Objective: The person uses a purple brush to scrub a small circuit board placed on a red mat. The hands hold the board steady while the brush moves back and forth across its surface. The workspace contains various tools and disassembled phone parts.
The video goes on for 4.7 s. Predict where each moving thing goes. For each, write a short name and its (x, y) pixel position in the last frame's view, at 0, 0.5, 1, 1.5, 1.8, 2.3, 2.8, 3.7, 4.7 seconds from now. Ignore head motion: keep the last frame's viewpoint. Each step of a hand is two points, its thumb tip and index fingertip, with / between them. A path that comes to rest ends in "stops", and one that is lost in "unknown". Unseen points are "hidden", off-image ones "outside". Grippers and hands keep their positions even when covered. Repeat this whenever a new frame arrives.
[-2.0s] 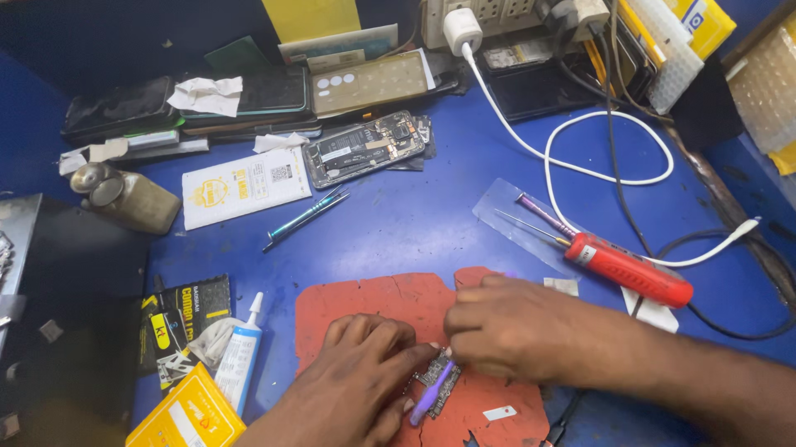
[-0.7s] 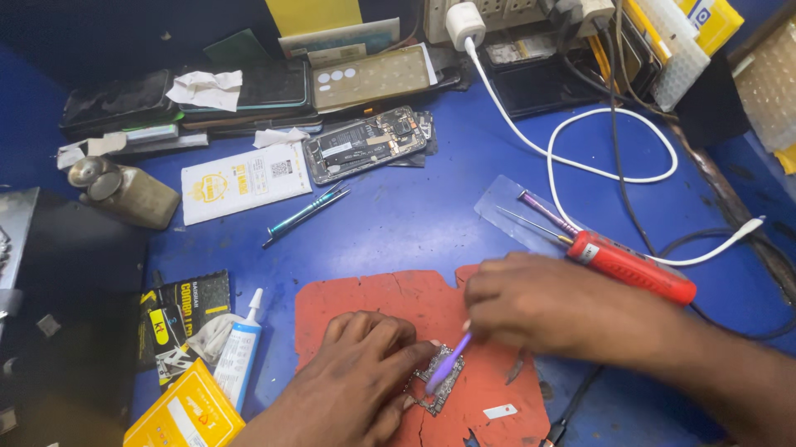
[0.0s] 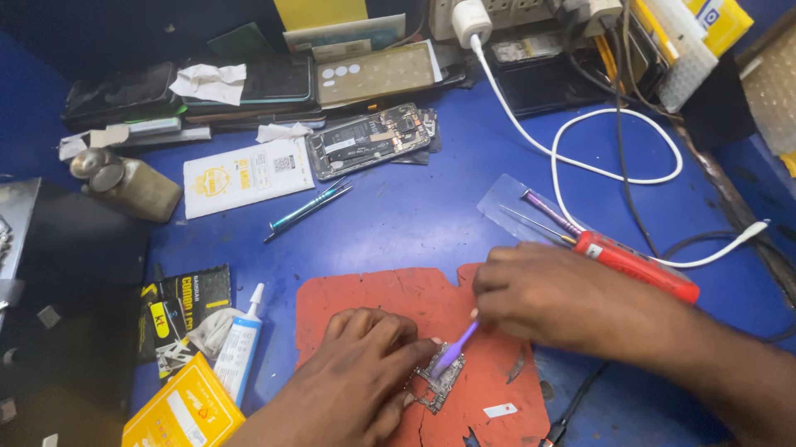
purple toothbrush: (474, 325) (460, 344) (448, 343) (461, 319) (465, 321) (462, 323) (450, 345) (459, 331) (457, 335)
right hand: (495, 339)/(484, 330) (491, 353)/(473, 344) (480, 336)/(472, 329) (491, 337)/(480, 326) (495, 335)/(477, 325) (492, 337)/(473, 328) (486, 341)/(479, 337) (497, 339)/(480, 330) (497, 330)/(488, 326)

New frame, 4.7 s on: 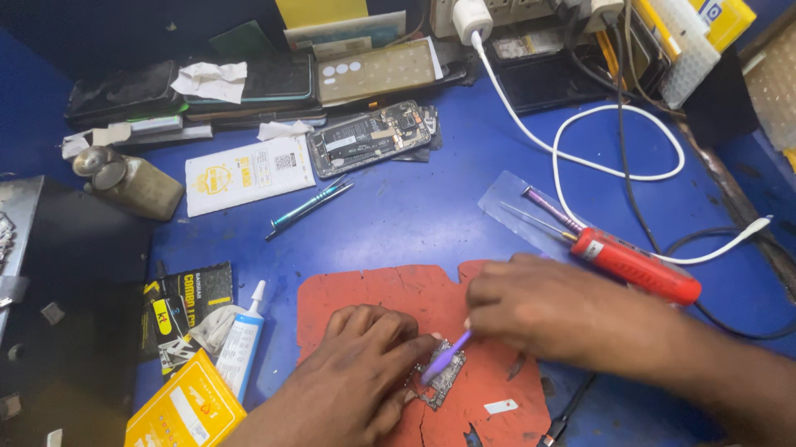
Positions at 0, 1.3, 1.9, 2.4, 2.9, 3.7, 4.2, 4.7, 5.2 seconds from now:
purple toothbrush: (466, 335) (449, 366) (460, 325) (454, 295) (434, 315) (455, 287) (453, 305) (444, 315) (469, 277)
small circuit board: (438, 372) (423, 356) (414, 348) (417, 350) (418, 343) (419, 344) (417, 340) stops
left hand: (395, 396)/(425, 345) (387, 388)/(417, 329) (382, 378)/(413, 311) (381, 376)/(412, 319) (379, 367)/(407, 318) (377, 369)/(407, 316) (380, 365)/(410, 313) (382, 359)/(415, 298) (384, 358)/(407, 299)
right hand: (507, 331)/(498, 327) (493, 358)/(477, 353) (498, 321)/(471, 312) (488, 306)/(458, 299) (478, 306)/(450, 301) (495, 301)/(463, 292) (483, 306)/(453, 301) (488, 315)/(463, 307) (512, 282)/(486, 274)

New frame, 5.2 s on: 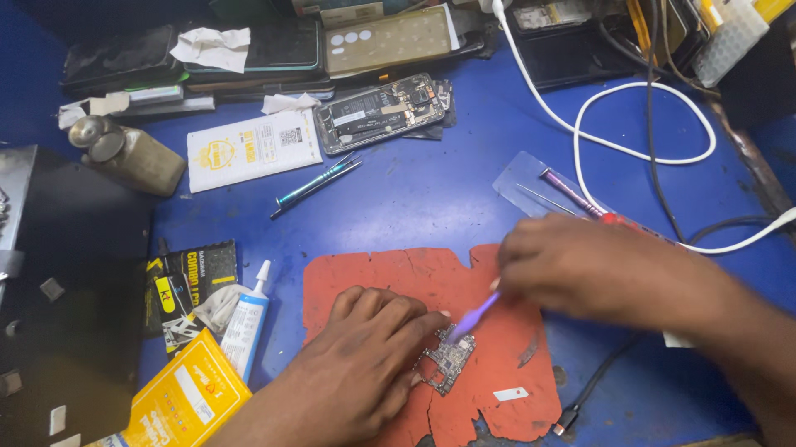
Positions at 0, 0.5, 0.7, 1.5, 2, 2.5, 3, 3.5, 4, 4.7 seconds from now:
purple toothbrush: (495, 297) (502, 249) (486, 292) (467, 321) (479, 295) (485, 299) (476, 323) (493, 294) (498, 294) (514, 276)
small circuit board: (446, 359) (447, 355) (442, 352) (453, 347) (454, 344) (456, 345) (457, 344) stops
left hand: (412, 379)/(435, 321) (417, 391)/(435, 334) (401, 375)/(426, 328) (409, 363)/(428, 329) (410, 360)/(429, 330) (413, 361)/(432, 324) stops
right hand: (539, 304)/(513, 296) (528, 253)/(518, 236) (519, 273)/(503, 283) (494, 303)/(481, 295) (509, 306)/(483, 288) (511, 305)/(492, 293) (505, 308)/(498, 300) (524, 296)/(500, 289) (524, 292)/(506, 287) (532, 280)/(520, 279)

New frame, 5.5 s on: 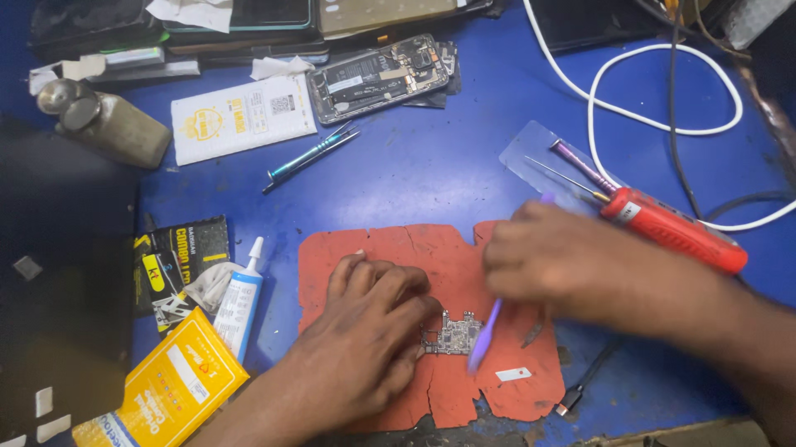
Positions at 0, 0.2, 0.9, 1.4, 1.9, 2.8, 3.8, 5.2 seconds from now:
purple toothbrush: (496, 307) (490, 311) (479, 305) (473, 303) (480, 276) (487, 275) (500, 258) (474, 302)
left hand: (410, 353)/(431, 315) (408, 351)/(429, 314) (410, 351)/(428, 314) (411, 349)/(429, 316) (408, 347)/(429, 313) (407, 346)/(431, 316) (431, 359)/(421, 316) (416, 345)/(438, 294)
right hand: (526, 307)/(529, 295) (521, 301)/(522, 294) (513, 293)/(506, 288) (507, 304)/(493, 290) (508, 281)/(482, 274) (508, 275)/(500, 270) (529, 253)/(512, 252) (525, 291)/(507, 283)

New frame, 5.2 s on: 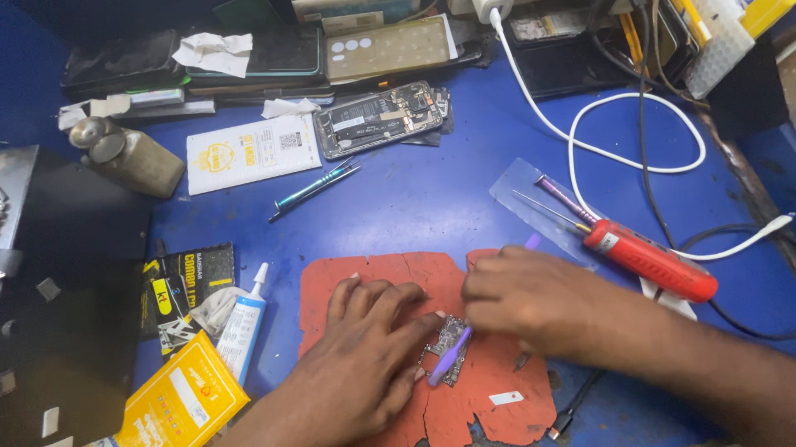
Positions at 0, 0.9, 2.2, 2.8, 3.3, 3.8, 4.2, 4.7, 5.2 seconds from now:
purple toothbrush: (468, 332) (467, 325) (466, 333) (474, 307) (475, 295) (457, 331) (462, 322) (466, 307) (478, 293)
right hand: (515, 321)/(498, 313) (519, 323)/(500, 309) (506, 325)/(497, 315) (519, 313)/(498, 299) (503, 305)/(476, 297) (491, 322)/(482, 312) (505, 327)/(485, 311) (507, 318)/(493, 303) (505, 305)/(482, 293)

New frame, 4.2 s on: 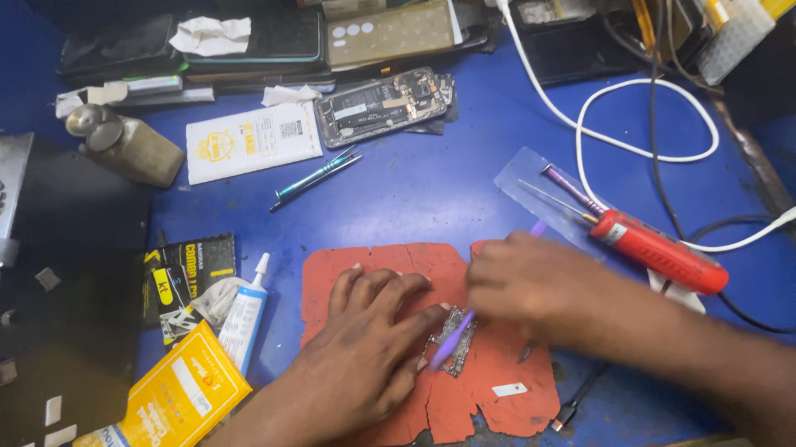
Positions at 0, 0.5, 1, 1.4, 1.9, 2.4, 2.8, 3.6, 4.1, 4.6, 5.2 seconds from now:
purple toothbrush: (470, 317) (475, 302) (488, 287) (495, 276) (474, 319) (493, 281) (478, 310) (496, 290) (477, 321) (489, 282) (494, 276)
right hand: (514, 322)/(494, 305) (517, 313)/(502, 298) (516, 300)/(492, 287) (521, 280)/(508, 280) (511, 308)/(512, 303) (520, 289)/(500, 286) (524, 304)/(514, 298) (521, 296)/(510, 291) (514, 313)/(513, 308) (513, 292)/(500, 288) (515, 285)/(498, 280)

